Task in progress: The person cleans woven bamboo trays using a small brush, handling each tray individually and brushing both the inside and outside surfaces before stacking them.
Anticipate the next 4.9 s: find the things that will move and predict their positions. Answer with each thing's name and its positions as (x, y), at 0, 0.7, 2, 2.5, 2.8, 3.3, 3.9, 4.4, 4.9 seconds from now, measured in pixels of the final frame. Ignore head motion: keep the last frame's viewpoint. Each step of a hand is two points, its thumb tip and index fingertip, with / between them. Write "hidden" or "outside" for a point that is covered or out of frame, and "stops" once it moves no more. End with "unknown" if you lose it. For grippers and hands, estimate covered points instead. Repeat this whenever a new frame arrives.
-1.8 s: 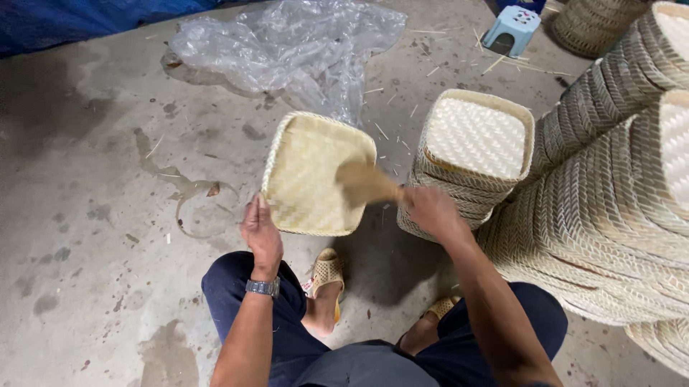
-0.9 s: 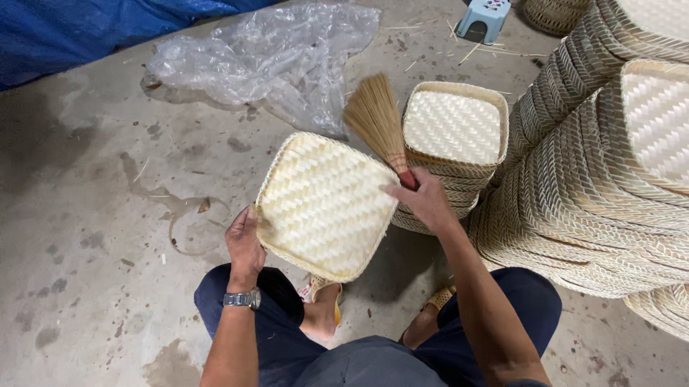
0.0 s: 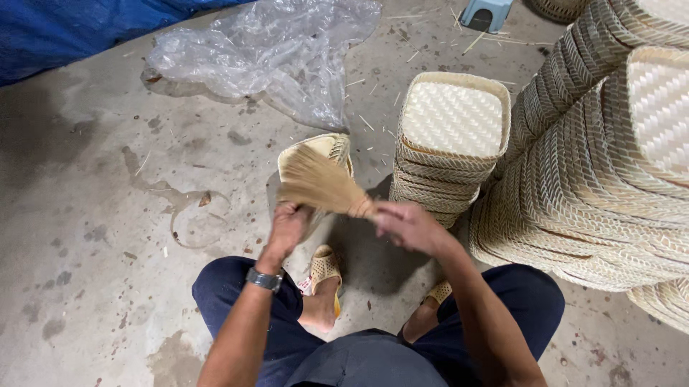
small straw hand brush: (328, 187) (350, 180) (375, 265) (374, 263) (371, 263) (375, 266) (374, 285) (377, 257) (353, 159)
square woven bamboo tray: (321, 185) (299, 181) (397, 101) (458, 111) stops
square woven bamboo tray: (305, 154) (305, 154) (305, 154) (305, 154) (305, 154) (305, 154) (309, 172) (298, 166) (310, 181)
left hand: (311, 204)/(316, 195) (264, 201)/(268, 182) (373, 150)/(390, 138) (425, 146)/(448, 141) (426, 150)/(449, 147) (357, 172)/(356, 154) (288, 193)/(274, 200) (261, 180)/(264, 183) (258, 186)/(261, 176)
right hand: (385, 214)/(375, 202) (367, 217)/(360, 211) (400, 277)/(401, 275) (403, 279)/(400, 276) (401, 279)/(399, 276) (409, 286)/(403, 283) (419, 304)/(407, 287) (408, 282)/(404, 274) (378, 200)/(376, 197)

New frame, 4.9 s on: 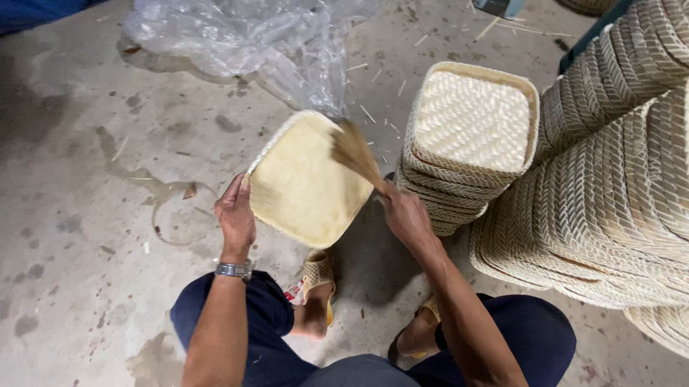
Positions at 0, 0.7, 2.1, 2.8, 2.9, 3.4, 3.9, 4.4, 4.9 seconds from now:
small straw hand brush: (357, 157) (394, 138) (386, 167) (425, 141) (422, 139) (411, 155) (361, 205) (320, 178) (333, 150)
square woven bamboo tray: (310, 180) (333, 199) (309, 175) (339, 224) (342, 226) (311, 202) (304, 209) (294, 168) (316, 194)
left hand: (254, 185)/(258, 173) (272, 244)/(274, 228) (253, 198)/(245, 177) (273, 230)/(275, 211) (297, 255)/(277, 223) (287, 244)/(288, 224) (277, 230)/(275, 210) (252, 195)/(259, 185) (275, 192)/(281, 182)
right hand: (383, 204)/(381, 199) (387, 203)/(410, 196) (416, 215)/(417, 203) (403, 206)/(419, 208) (405, 203)/(418, 207) (436, 226)/(424, 209) (381, 244)/(379, 228) (373, 237)/(364, 221) (381, 208)/(380, 198)

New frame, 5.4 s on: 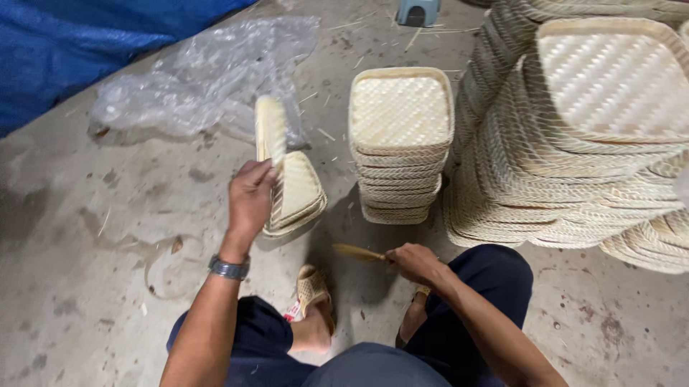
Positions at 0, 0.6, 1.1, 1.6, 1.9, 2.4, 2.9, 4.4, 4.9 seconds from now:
small straw hand brush: (363, 254) (353, 261) (355, 261) (366, 264) (360, 267) (364, 280) (360, 250) (313, 126) (334, 125)
square woven bamboo tray: (270, 151) (401, 80) (397, 96) (405, 98) stops
square woven bamboo tray: (294, 188) (294, 188) (294, 188) (294, 188) (294, 188) (284, 190) (257, 162) (261, 190) (286, 224)
left hand: (272, 169)/(275, 160) (404, 128)/(404, 128) (402, 138)/(404, 139) (303, 189)/(302, 177) (278, 228)/(274, 211) (299, 227)/(296, 220) (251, 181)/(251, 177) (266, 221)/(265, 216) (236, 230)/(211, 213)
right hand: (391, 262)/(388, 257) (385, 270)/(383, 267) (387, 270)/(382, 268) (396, 283)/(392, 276) (398, 282)/(388, 272) (404, 291)/(399, 285) (389, 273)/(385, 258) (331, 194)/(330, 186) (346, 192)/(353, 185)

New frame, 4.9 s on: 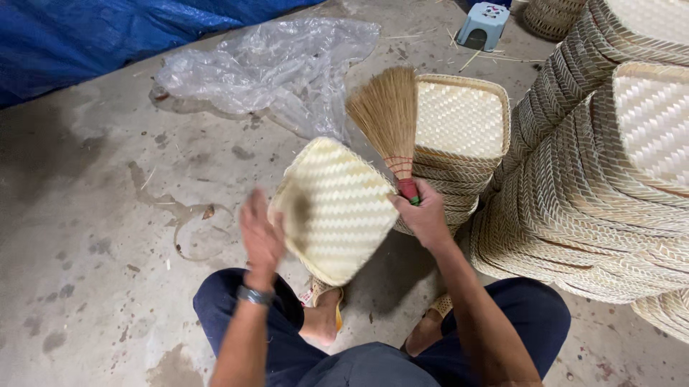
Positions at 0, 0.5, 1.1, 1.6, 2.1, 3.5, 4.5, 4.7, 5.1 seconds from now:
small straw hand brush: (392, 129) (324, 174) (360, 200) (404, 204) (391, 257) (382, 275) (378, 283) (383, 262) (339, 173)
square woven bamboo tray: (332, 211) (333, 206) (305, 165) (243, 156) (386, 105) (452, 115) (457, 109) stops
square woven bamboo tray: (329, 202) (329, 202) (329, 202) (329, 202) (329, 202) (329, 202) (316, 201) (315, 198) (322, 213)
left hand: (284, 208)/(265, 189) (276, 203)/(281, 190) (260, 187)/(258, 174) (214, 200)/(218, 189) (316, 122)/(320, 128) (389, 106)/(385, 117) (290, 225)/(291, 229) (282, 220)/(286, 222) (275, 222)/(276, 216)
right hand: (391, 193)/(399, 188) (377, 205)/(369, 189) (399, 211)/(391, 210) (424, 244)/(416, 235) (414, 273)/(410, 266) (412, 295)/(403, 290) (403, 301)/(402, 290) (399, 286)/(397, 278) (371, 204)/(367, 196)

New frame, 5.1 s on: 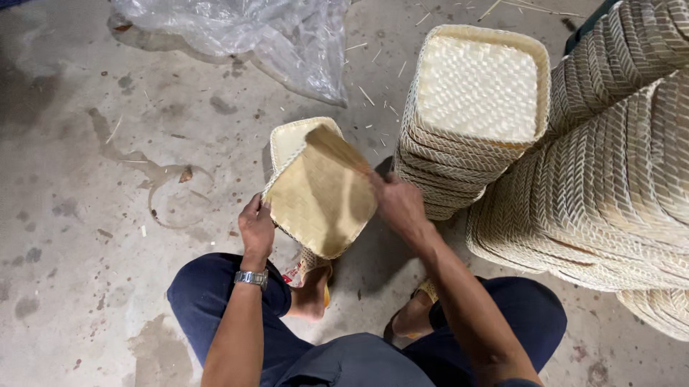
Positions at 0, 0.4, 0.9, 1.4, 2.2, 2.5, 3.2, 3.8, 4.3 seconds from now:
small straw hand brush: (344, 154) (331, 181) (412, 115) (369, 130) (288, 182) (357, 215) (360, 225) (386, 254) (390, 255)
square woven bamboo tray: (322, 195) (340, 196) (331, 192) (306, 208) (299, 196) (269, 150) (275, 174) (273, 181) (396, 63)
left hand: (269, 202)/(270, 193) (287, 215)/(283, 201) (267, 226)/(272, 212) (342, 252)/(342, 227) (267, 217)/(265, 208) (228, 193)/(230, 185) (222, 201)/(230, 190) (223, 191)/(227, 179) (386, 150)/(400, 137)
right hand: (377, 193)/(373, 182) (369, 201)/(363, 191) (389, 189)/(407, 179) (358, 204)/(369, 194) (353, 243)/(343, 228) (378, 243)/(374, 239) (383, 232)/(379, 236) (381, 260)/(391, 265) (412, 279)/(414, 274)

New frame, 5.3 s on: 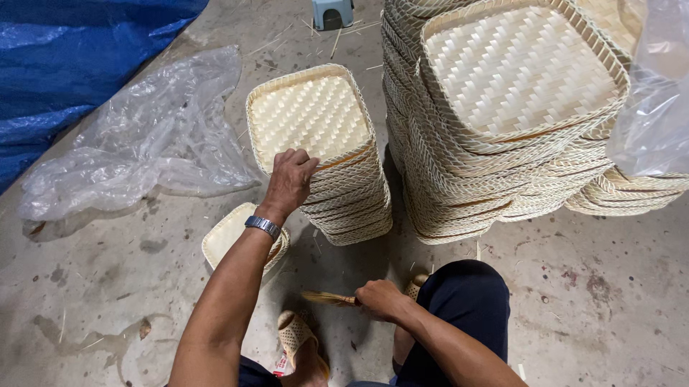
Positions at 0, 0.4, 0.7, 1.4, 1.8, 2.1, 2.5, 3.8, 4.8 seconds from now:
small straw hand brush: (332, 299) (332, 299) (336, 302) (349, 311) (360, 317) (349, 308) (295, 249) (240, 343) (249, 249)
square woven bamboo tray: (235, 236) (235, 236) (235, 236) (234, 234) (230, 234) (221, 236) (226, 246) (213, 288) (246, 325)
left hand: (308, 169)/(318, 163) (292, 192)/(286, 173) (251, 245)/(244, 235) (233, 267)/(224, 272) (222, 274)/(217, 276) (210, 272)/(208, 269) (208, 293)/(197, 284) (195, 339)/(179, 327) (242, 288)/(253, 286)
right hand: (364, 306)/(361, 304) (367, 307)/(364, 303) (365, 317)/(365, 308) (393, 316)/(379, 303) (402, 326)/(390, 308) (393, 314)/(378, 302) (325, 277)/(326, 264) (282, 332)/(267, 327) (280, 303)/(287, 285)

